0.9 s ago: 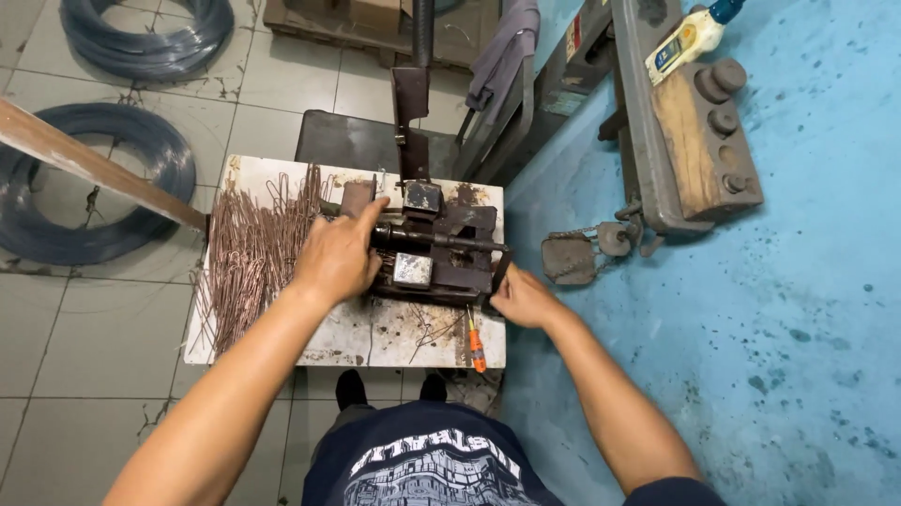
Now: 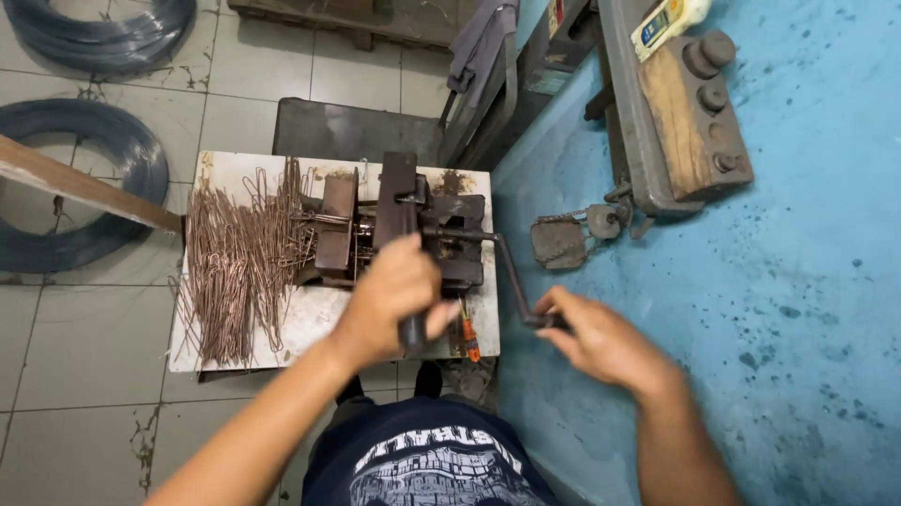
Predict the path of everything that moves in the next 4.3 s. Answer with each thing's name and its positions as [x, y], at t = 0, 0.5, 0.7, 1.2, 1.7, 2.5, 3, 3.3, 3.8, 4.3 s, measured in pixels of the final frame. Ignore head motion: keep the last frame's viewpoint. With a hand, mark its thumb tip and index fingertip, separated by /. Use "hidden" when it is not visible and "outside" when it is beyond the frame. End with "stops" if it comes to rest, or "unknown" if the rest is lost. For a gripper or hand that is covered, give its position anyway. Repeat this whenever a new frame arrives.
hinged metal clamp lever with black handle: [405, 232] [406, 251] [407, 249] stops
metal crank handle: [512, 281] [494, 207] [494, 242] [515, 226] [497, 261] [495, 266] [507, 192] [496, 252] [518, 192] [503, 240]
left hand: [453, 304]/[431, 307] [447, 370]/[422, 353] [441, 365]/[421, 353] [437, 367]/[419, 357] [438, 365]/[421, 356] [435, 363]/[422, 354] [436, 361]/[424, 353] [434, 367]/[420, 355] [437, 361]/[424, 354] [429, 361]/[428, 351]
right hand: [544, 341]/[541, 316] [501, 181]/[502, 167] [490, 271]/[489, 260] [569, 229]/[569, 218] [490, 321]/[498, 315] [495, 322]/[502, 313] [523, 149]/[527, 139] [489, 301]/[497, 297] [552, 155]/[548, 138] [506, 277]/[515, 281]

